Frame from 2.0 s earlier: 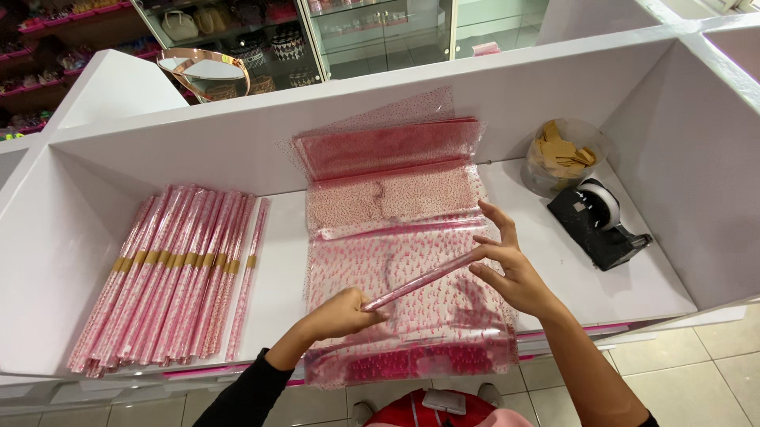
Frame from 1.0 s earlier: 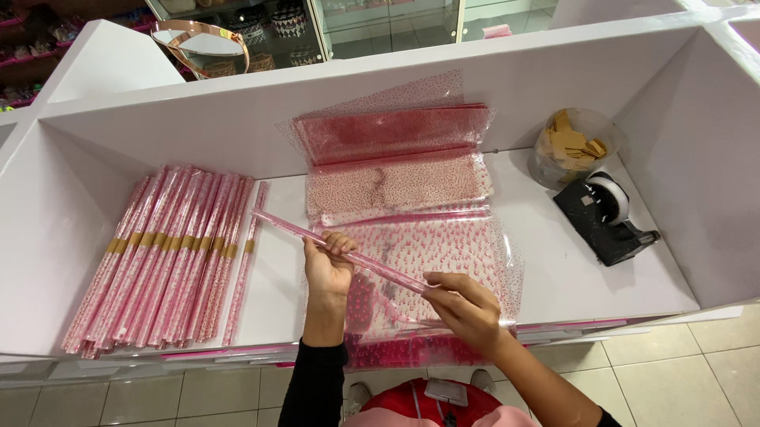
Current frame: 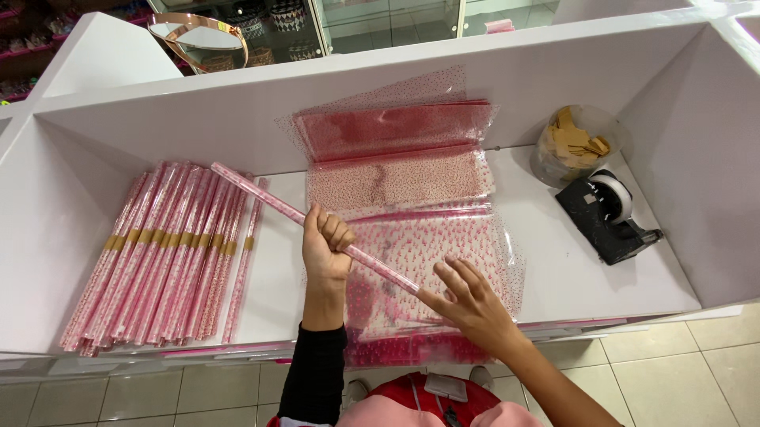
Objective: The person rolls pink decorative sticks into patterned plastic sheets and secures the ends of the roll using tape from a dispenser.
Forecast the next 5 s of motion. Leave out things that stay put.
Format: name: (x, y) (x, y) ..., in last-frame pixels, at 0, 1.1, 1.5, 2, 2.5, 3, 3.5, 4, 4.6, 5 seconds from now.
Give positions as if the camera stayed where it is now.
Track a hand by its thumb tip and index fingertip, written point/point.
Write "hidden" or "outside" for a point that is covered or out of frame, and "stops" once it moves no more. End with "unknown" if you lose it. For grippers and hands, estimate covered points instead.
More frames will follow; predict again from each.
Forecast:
pink patterned plastic roll: (318, 229) (305, 219) (384, 244) (457, 234) (437, 239) (427, 240) (431, 244) (426, 244) stops
left hand: (317, 204)/(317, 232) (295, 199)/(305, 223) (390, 243)/(376, 247) (457, 243)/(456, 234) (440, 245)/(440, 238) (425, 245)/(426, 241) (428, 248)/(427, 246) (424, 249)/(422, 246) stops
right hand: (449, 288)/(417, 289) (448, 313)/(436, 298) (577, 169)/(572, 158) (551, 138)/(568, 135) (569, 143)/(555, 137) (584, 121)/(575, 118) (560, 147)/(556, 148) (568, 155)/(559, 154) (571, 154)/(561, 159) (560, 162)/(559, 164)

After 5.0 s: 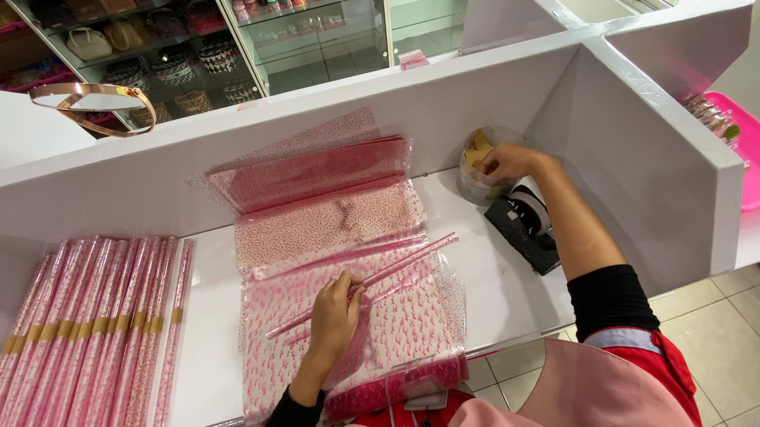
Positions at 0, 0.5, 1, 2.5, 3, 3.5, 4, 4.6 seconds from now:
pink patterned plastic roll: (362, 286) (359, 283) (353, 273) (365, 330) (366, 339) (367, 340) (365, 320) (384, 304)
brown paper strip: hidden (500, 150) (418, 257) (365, 330) (366, 339) (367, 340) (365, 320) (384, 304)
left hand: (362, 290)/(359, 288) (358, 289)/(356, 286) (350, 282)/(346, 276) (357, 332)/(352, 340) (362, 342)/(361, 339) (361, 340)/(365, 347) (361, 326)/(357, 327) (380, 312)/(377, 309)
right hand: (484, 183)/(483, 185) (498, 139)/(495, 137) (425, 254)/(413, 255) (369, 342)/(364, 305) (368, 343)/(364, 332) (362, 342)/(359, 328) (367, 326)/(368, 313) (377, 314)/(379, 299)

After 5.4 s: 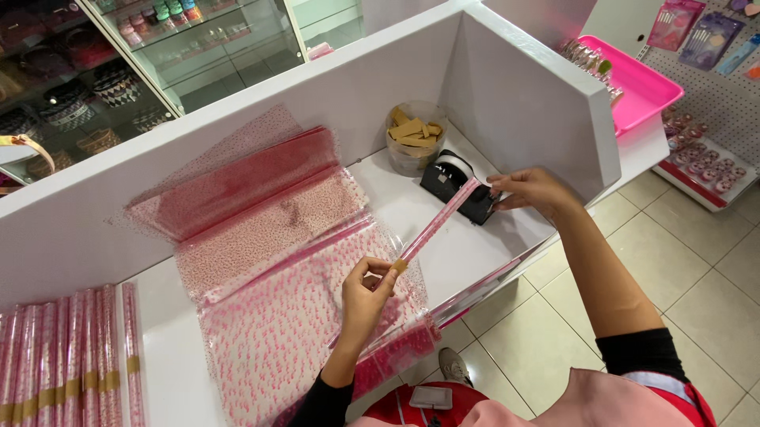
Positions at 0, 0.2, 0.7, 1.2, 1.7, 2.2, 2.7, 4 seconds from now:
pink patterned plastic roll: (400, 264) (403, 263) (401, 261) (412, 269) (410, 273) (402, 282) (405, 286) (399, 279)
brown paper strip: (400, 264) (403, 263) (401, 262) (412, 270) (411, 274) (403, 284) (406, 288) hidden
piece of clear tape: hidden (499, 200) (504, 211) (422, 283) (416, 276) hidden hidden hidden
left hand: (397, 274)/(392, 268) (399, 270)/(394, 265) (398, 269)/(393, 265) (410, 279)/(405, 276) (414, 281)/(407, 278) (408, 284)/(400, 291) (414, 289)/(399, 293) (401, 283)/(394, 287)
right hand: (494, 184)/(491, 188) (501, 200)/(500, 204) (505, 211)/(510, 211) (427, 282)/(440, 258) (418, 277)/(440, 264) (412, 287)/(419, 262) (415, 289)/(415, 261) (400, 282)/(395, 282)

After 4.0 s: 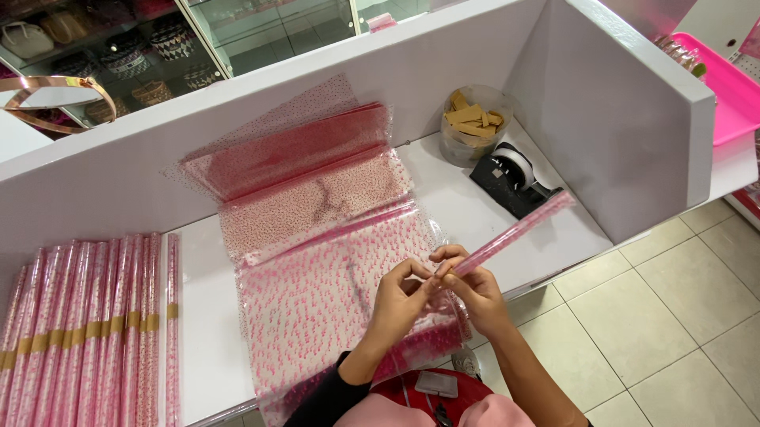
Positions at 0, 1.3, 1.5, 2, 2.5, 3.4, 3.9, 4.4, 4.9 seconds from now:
pink patterned plastic roll: (451, 274) (157, 327) stops
pink patterned plastic sheet: (344, 299) (342, 293) (341, 295) (341, 295) (343, 295) (338, 300) (341, 286) (342, 281) (342, 278)
left hand: (444, 276)/(436, 279) (336, 364)/(329, 353) (346, 375)/(341, 351) (336, 354)/(340, 353) (339, 364)/(339, 360) (317, 381)/(320, 375) (246, 345)/(266, 321) (263, 333)/(258, 344) (319, 335)/(326, 303)
right hand: (443, 275)/(437, 273) (412, 368)/(396, 341) (396, 344)/(401, 339) (401, 335)/(400, 336) (396, 348)/(396, 343) (449, 313)/(442, 312) (449, 264)/(431, 259) (445, 269)/(449, 279) (435, 278)/(450, 287)

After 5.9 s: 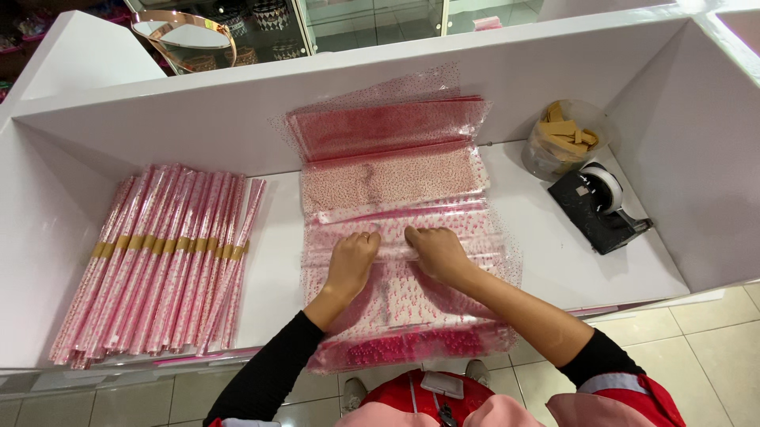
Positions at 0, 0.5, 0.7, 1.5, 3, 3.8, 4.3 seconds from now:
pink patterned plastic sheet: (401, 241) (401, 226) (402, 228) (410, 227) (414, 245) (416, 249) (418, 250)
left hand: (365, 252)/(372, 252) (362, 242)/(366, 240) (355, 241)/(366, 230) (364, 255)/(370, 245) (367, 244)/(373, 244) (368, 274)/(373, 269) (362, 258)/(373, 247)
right hand: (427, 258)/(416, 246) (422, 220)/(416, 219) (430, 225)/(424, 225) (427, 213)/(425, 216) (444, 247)/(442, 240) (440, 232)/(440, 238) (449, 252)/(443, 243)

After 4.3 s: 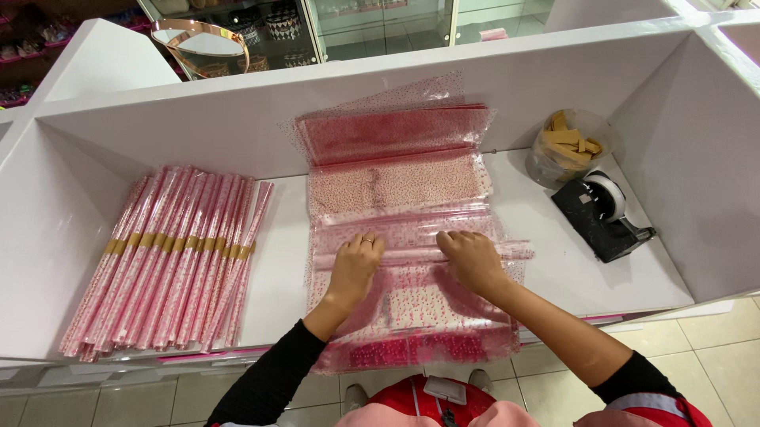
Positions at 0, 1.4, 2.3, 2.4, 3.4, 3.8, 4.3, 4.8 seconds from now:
pink patterned plastic sheet: (422, 255) (421, 253) (376, 230) (362, 226) (334, 216) (339, 213) (342, 215) (335, 215)
left hand: (366, 262)/(376, 251) (369, 265)/(372, 257) (382, 229)/(386, 242) (363, 207)/(366, 218) (347, 197)/(344, 212) (352, 216)/(354, 233) (364, 213)/(362, 234) (365, 207)/(359, 227)
right hand: (452, 257)/(446, 249) (461, 256)/(448, 239) (410, 325)/(408, 313) (415, 313)/(412, 290) (414, 290)/(432, 305) (420, 334)/(383, 287) (401, 336)/(408, 260) (414, 316)/(396, 265)

